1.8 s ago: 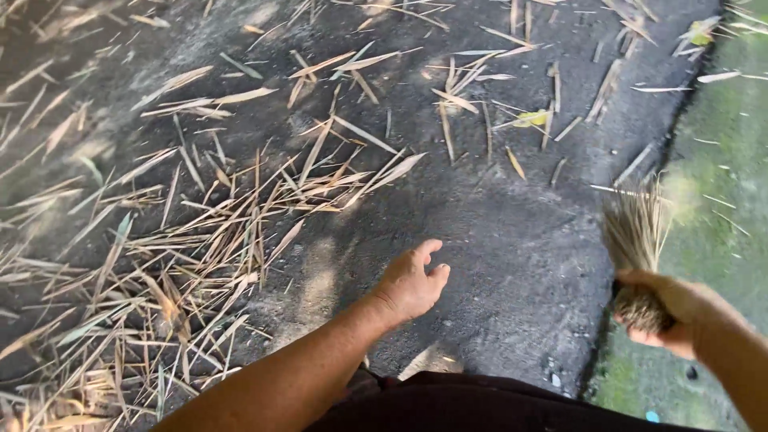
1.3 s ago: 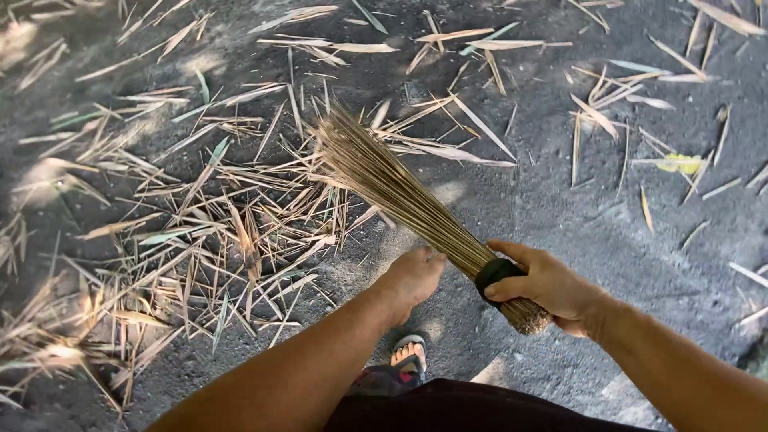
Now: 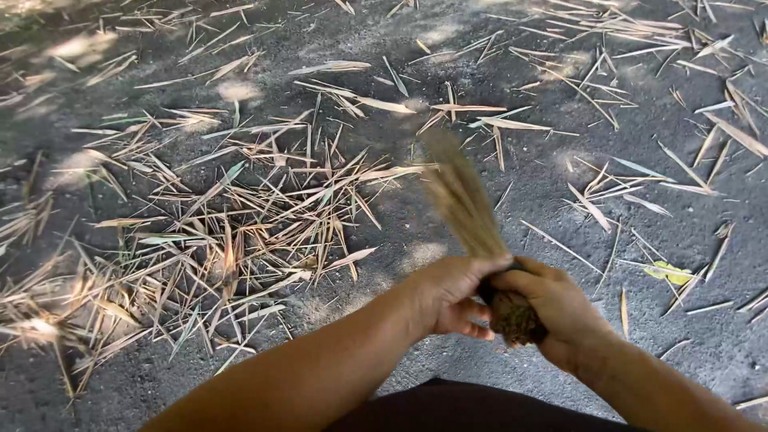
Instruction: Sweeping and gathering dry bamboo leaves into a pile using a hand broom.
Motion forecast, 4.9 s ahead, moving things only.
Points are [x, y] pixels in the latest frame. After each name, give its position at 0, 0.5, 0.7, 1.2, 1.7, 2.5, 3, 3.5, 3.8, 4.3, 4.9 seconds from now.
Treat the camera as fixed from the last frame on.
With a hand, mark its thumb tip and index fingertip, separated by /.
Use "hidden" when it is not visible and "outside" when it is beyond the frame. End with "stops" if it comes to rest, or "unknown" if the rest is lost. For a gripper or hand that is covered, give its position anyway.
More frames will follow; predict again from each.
stick hand broom: [480, 234] [415, 215] [332, 167] [353, 171] [371, 112] [358, 132] [336, 240] [288, 160] [284, 218] [318, 250] [292, 259]
pile of dry bamboo leaves: [240, 234] [240, 234] [240, 234] [240, 234] [240, 234] [243, 171] [207, 189] stops
left hand: [509, 254]/[511, 272] [413, 228]/[423, 242] [361, 175]/[375, 193] [372, 172]/[385, 185] [411, 112]/[419, 121] [390, 110]/[405, 116] [364, 173]/[382, 167] [319, 171]/[334, 170] [306, 222]/[303, 234] [334, 220]/[343, 230] [306, 245]/[314, 264]
right hand: [500, 279]/[491, 273] [398, 223]/[398, 239] [356, 179]/[353, 185] [343, 181]/[345, 190] [428, 121]/[407, 124] [398, 122]/[392, 116] [370, 190]/[360, 207] [322, 170]/[320, 180] [319, 187]/[314, 192] [411, 126]/[403, 123] [369, 107]/[360, 109]

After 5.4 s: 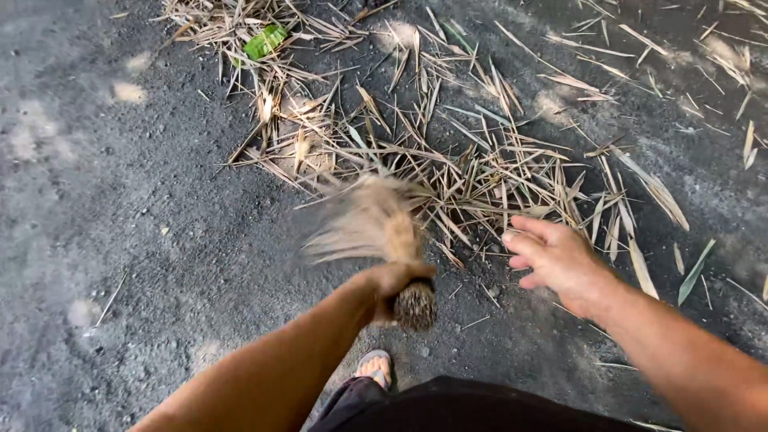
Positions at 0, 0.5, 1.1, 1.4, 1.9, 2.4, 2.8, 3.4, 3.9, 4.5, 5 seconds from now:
stick hand broom: [394, 246] [250, 267] [456, 203] [466, 178] [269, 203] [305, 130] [136, 205] [323, 118] [271, 146] [297, 68] [300, 107]
pile of dry bamboo leaves: [420, 168] [426, 151] [510, 141] [471, 148] stops
left hand: [434, 262]/[427, 279] [281, 299]/[278, 284] [472, 217]/[460, 232] [483, 219]/[451, 199] [307, 203]/[306, 215] [293, 176]/[294, 167] [172, 217]/[170, 230] [308, 178]/[311, 163] [309, 160]/[308, 174] [302, 99]/[289, 108] [330, 135]/[310, 143]
right hand: [505, 237]/[515, 223] [482, 209]/[495, 199] [562, 187]/[564, 176] [607, 131]/[610, 114] [500, 115]/[508, 97] [389, 90]/[401, 69] [356, 105]/[365, 87] [376, 89]/[381, 71] [444, 76]/[445, 60] [484, 47]/[482, 37] [402, 66]/[410, 60]

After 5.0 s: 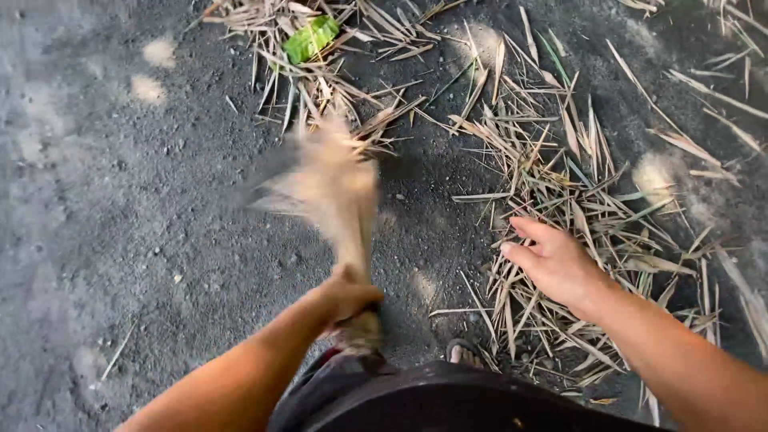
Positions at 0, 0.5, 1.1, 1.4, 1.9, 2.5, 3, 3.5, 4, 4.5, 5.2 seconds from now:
stick hand broom: [346, 234] [244, 234] [329, 209] [399, 208] [124, 214] [339, 182] [219, 175] [422, 123] [178, 101] [320, 51] [269, 69]
pile of dry bamboo leaves: [540, 210] [540, 210] [540, 210] [540, 210] [540, 210] [540, 210] [540, 210] [540, 210] [540, 210] [484, 75] [486, 46]
left hand: [380, 297]/[351, 278] [230, 316]/[223, 260] [353, 253]/[327, 241] [367, 282]/[358, 218] [167, 234]/[166, 236] [309, 257]/[297, 200] [259, 190]/[257, 204] [408, 188]/[377, 144] [236, 123]/[227, 143] [273, 115]/[278, 86] [302, 105]/[297, 121]
right hand: [504, 248]/[513, 218] [488, 218]/[499, 186] [489, 236]/[503, 206] [504, 239]/[512, 207] [467, 229]/[472, 198] [421, 173]/[426, 138] [489, 179]/[491, 148] [564, 95]/[562, 64] [437, 76]/[440, 62] [391, 17]/outside [385, 16]/outside

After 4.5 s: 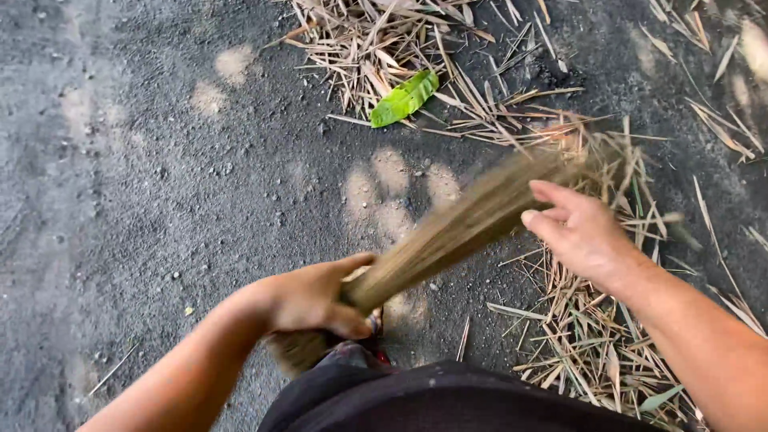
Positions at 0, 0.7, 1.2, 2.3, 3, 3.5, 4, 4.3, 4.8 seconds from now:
stick hand broom: [432, 246] [356, 190] [336, 171] [369, 90] [409, 82] [196, 29] [394, 68] outside [339, 87]
pile of dry bamboo leaves: [582, 246] [586, 193] [586, 193] [586, 193] [490, 21] outside outside [472, 69] [472, 69]
left hand: [366, 337]/[368, 251] [382, 245]/[368, 247] [321, 257]/[325, 202] [367, 138]/[342, 128] [358, 109]/[379, 87] [219, 59]/[215, 70] [380, 100]/[381, 102] [235, 49]/[245, 35] [340, 123]/[319, 117]
right hand: [521, 222]/[530, 187] [514, 215]/[524, 180] [543, 205]/[551, 172] [663, 163]/[668, 129] [511, 25]/outside [490, 49]/[503, 20] [457, 6]/outside [459, 10]/outside [452, 8]/outside

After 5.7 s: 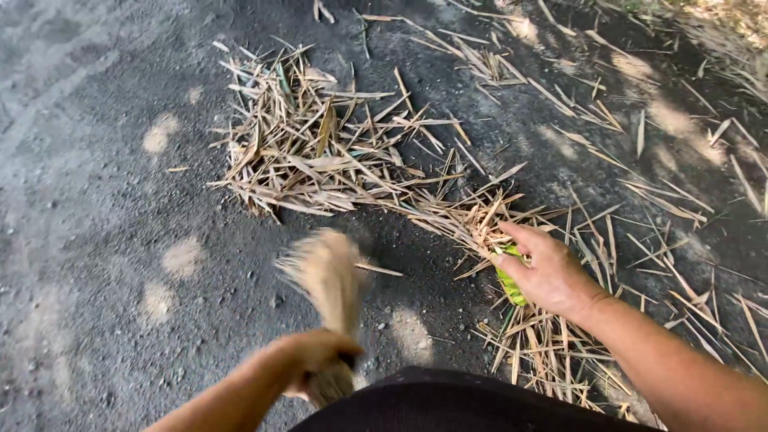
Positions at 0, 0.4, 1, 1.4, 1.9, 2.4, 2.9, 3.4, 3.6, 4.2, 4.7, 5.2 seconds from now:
stick hand broom: [332, 310] [385, 263] [136, 233] [204, 208] [82, 196] [284, 213] [130, 168] [315, 170] [262, 148] [187, 135] [153, 117] [97, 155]
pile of dry bamboo leaves: [432, 210] [425, 194] [325, 162] [243, 119] [270, 120] [317, 124] [333, 123] [348, 103] [356, 88] [320, 80] [235, 45] [240, 63]
left hand: [364, 348]/[356, 359] [347, 328]/[355, 281] [173, 259]/[160, 269] [176, 246]/[206, 235] [102, 228]/[101, 232] [237, 236]/[274, 224] [150, 193]/[149, 195] [300, 189]/[314, 190] [227, 170]/[255, 159] [193, 147]/[193, 153] [98, 146]/[134, 135] [129, 171]/[125, 184]
right hand: [502, 260]/[504, 222] [502, 230]/[505, 192] [336, 215]/[343, 189] [254, 158]/[257, 134] [283, 164]/[289, 140] [342, 158]/[351, 135] [347, 167]/[353, 145] [376, 152]/[383, 128] [385, 129]/[390, 103] [313, 123]/[324, 106] [244, 78]/[251, 59] [236, 80]/[244, 66]

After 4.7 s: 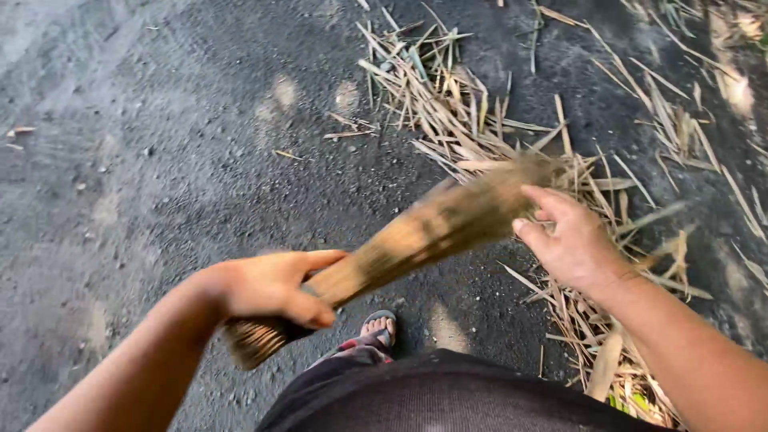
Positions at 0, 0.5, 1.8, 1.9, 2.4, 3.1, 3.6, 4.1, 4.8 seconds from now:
stick hand broom: [384, 258] [259, 210] [548, 290] [555, 281] [464, 257] [461, 182] [468, 162] [362, 106] [475, 128]
pile of dry bamboo leaves: [540, 192] [508, 184] [662, 218] [695, 224] [717, 194] [717, 194] [605, 128] [596, 104] [618, 106]
left hand: [322, 321]/[342, 259] [294, 248]/[278, 248] [544, 323]/[521, 290] [526, 319]/[519, 275] [491, 302]/[455, 284] [466, 225]/[436, 199] [474, 207]/[460, 192] [340, 144]/[330, 118] [450, 146]/[457, 134]
right hand: [517, 225]/[525, 183] [497, 215]/[503, 180] [635, 274]/[639, 238] [639, 271]/[650, 234] [654, 234]/[662, 196] [697, 195]/[704, 151] [556, 158]/[570, 132] [535, 124]/[544, 94] [538, 113]/[547, 89]

